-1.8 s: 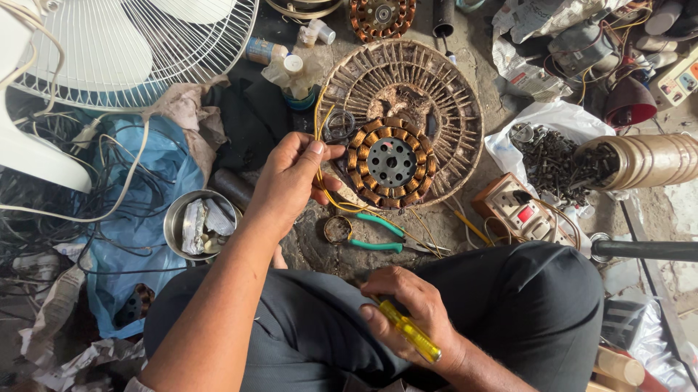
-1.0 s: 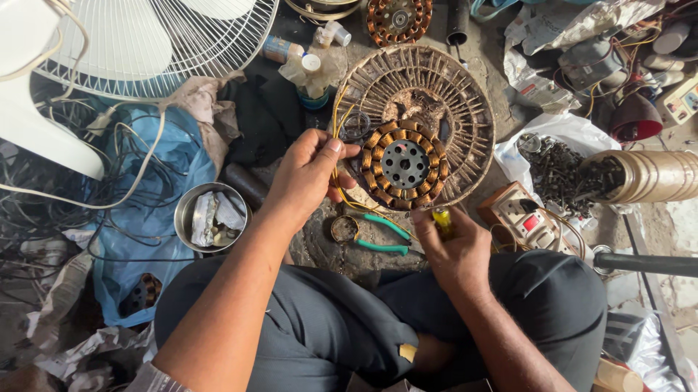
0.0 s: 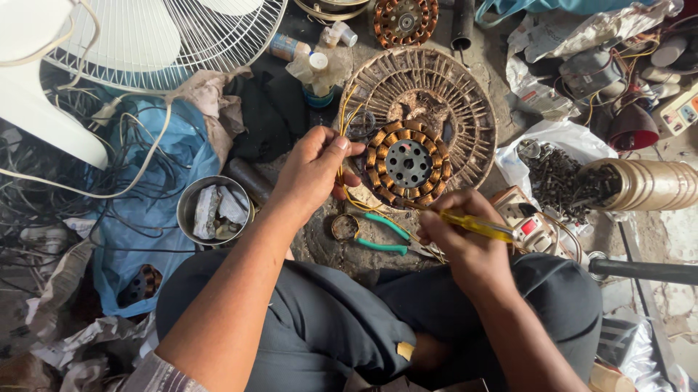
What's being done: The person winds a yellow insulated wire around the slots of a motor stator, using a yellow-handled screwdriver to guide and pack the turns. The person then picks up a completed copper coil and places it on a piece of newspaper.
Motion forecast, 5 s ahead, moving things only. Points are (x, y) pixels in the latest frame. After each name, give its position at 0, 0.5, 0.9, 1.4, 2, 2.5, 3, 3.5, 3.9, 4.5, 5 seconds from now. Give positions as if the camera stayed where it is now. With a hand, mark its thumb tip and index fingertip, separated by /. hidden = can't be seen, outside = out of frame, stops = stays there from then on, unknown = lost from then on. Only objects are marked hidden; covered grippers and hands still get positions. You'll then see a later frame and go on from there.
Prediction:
yellow-handled screwdriver: (469, 222) (447, 214) (442, 207) (442, 202) (442, 203) (443, 203) (443, 202) (445, 205) (426, 200) (429, 194) (430, 187)
right hand: (434, 212)/(437, 209) (410, 208)/(411, 196) (404, 206)/(406, 196) (404, 204)/(406, 195) (403, 204)/(405, 196) (404, 203)/(408, 195) (403, 202)/(406, 194) (406, 202)/(409, 196) (386, 187)/(392, 182) stops

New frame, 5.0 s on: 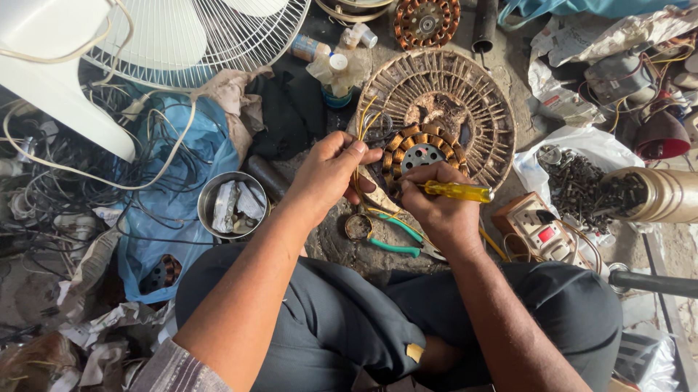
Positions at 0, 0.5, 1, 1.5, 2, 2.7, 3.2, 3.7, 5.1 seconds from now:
yellow-handled screwdriver: (447, 189) (446, 194) (447, 193) (464, 195) (515, 226) (509, 208) (508, 205) (501, 199) (494, 180)
right hand: (406, 189)/(410, 182) (406, 191)/(410, 185) (407, 191)/(412, 183) (422, 192)/(427, 187) (480, 199)/(487, 201) (474, 185)/(480, 182) (473, 184)/(480, 184) (469, 176)/(474, 174) (458, 162)/(463, 160)

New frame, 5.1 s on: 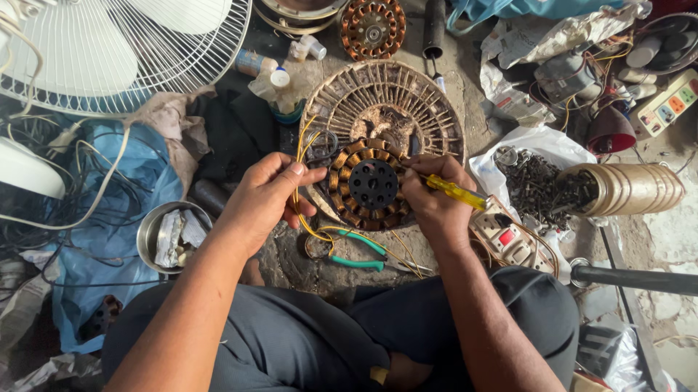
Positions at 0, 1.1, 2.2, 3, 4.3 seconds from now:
yellow-handled screwdriver: (447, 188) (442, 187) (392, 185) (474, 201) (520, 230)
yellow insulated wire: (297, 198) (291, 200) (288, 204) (284, 211) (329, 248)
left hand: (296, 162)/(303, 176) (293, 166)/(301, 178) (290, 168)/(300, 177) (283, 172)/(291, 180) (315, 272)/(312, 263)
right hand: (410, 173)/(415, 171) (406, 174)/(413, 172) (354, 183)/(356, 176) (420, 188)/(424, 180) (483, 230)/(476, 218)

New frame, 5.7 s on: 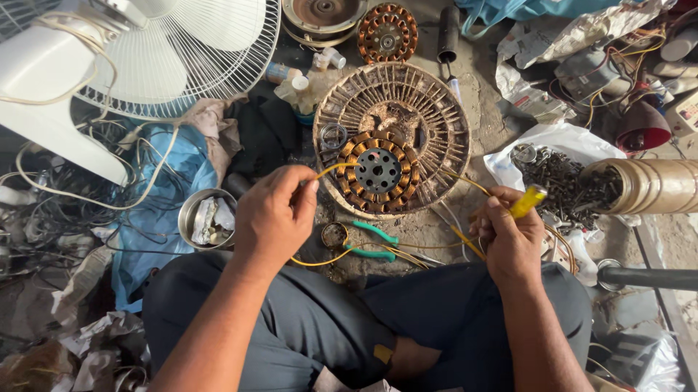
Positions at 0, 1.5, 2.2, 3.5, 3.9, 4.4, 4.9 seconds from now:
yellow-handled screwdriver: (522, 205) (482, 175) (481, 174) stops
yellow insulated wire: (322, 174) (342, 188) (347, 186) (355, 220) (370, 220) (366, 221) (372, 218)
left hand: (312, 179)/(307, 176) (335, 191)/(330, 190) (341, 191)/(336, 189) (355, 232)/(363, 233) (371, 230)/(380, 233) (367, 232)/(376, 232) (371, 229)/(380, 228)
right hand: (493, 203)/(491, 196) (457, 174)/(453, 165) stops

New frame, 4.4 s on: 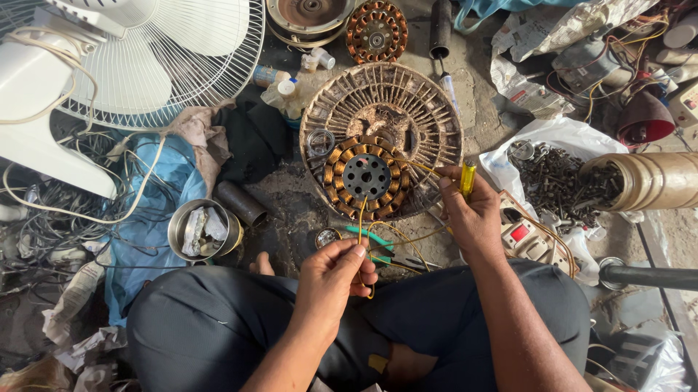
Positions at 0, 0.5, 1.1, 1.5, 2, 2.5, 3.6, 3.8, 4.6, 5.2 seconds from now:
yellow-handled screwdriver: (467, 183) (468, 182) (471, 182) (470, 184) (470, 181) (471, 182) (467, 189) (467, 188) (469, 191) (524, 226)
yellow insulated wire: (360, 235) (365, 231) (366, 231) (367, 232) (368, 233) (314, 191) (307, 155) (310, 157) (311, 156) (303, 149)
left hand: (360, 247)/(370, 246) (364, 244)/(374, 242) (364, 243)/(376, 241) (364, 243)/(376, 243) (366, 245)/(376, 243) (304, 206)/(303, 201) (301, 158)/(295, 156) (303, 160)/(298, 160) (304, 160)/(300, 159) (301, 163)/(300, 171)
right hand: (443, 180)/(439, 173) (444, 181)/(440, 174) (447, 180)/(441, 173) (446, 182)/(440, 175) (447, 181)/(442, 175) (449, 181)/(446, 173) (442, 195)/(432, 189) (441, 194)/(432, 187) (443, 195)/(434, 189) (489, 218)/(486, 204)

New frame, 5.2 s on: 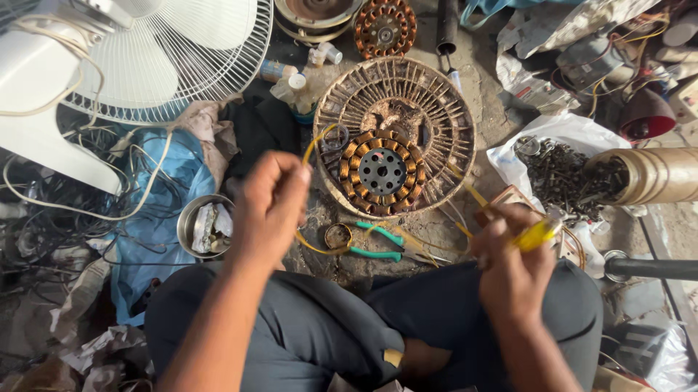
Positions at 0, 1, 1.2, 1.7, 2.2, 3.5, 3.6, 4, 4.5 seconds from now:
yellow-handled screwdriver: (532, 236) (440, 201) (430, 204) (421, 201) (419, 203) stops
yellow insulated wire: (308, 156) (311, 174) stops
left hand: (306, 171)/(305, 179) (313, 185)/(318, 184) (313, 184)/(318, 182) (308, 183)/(313, 181) stops
right hand: (497, 227)/(493, 213) (402, 208)/(407, 199) (392, 210)/(396, 202) (384, 209)/(386, 200) stops

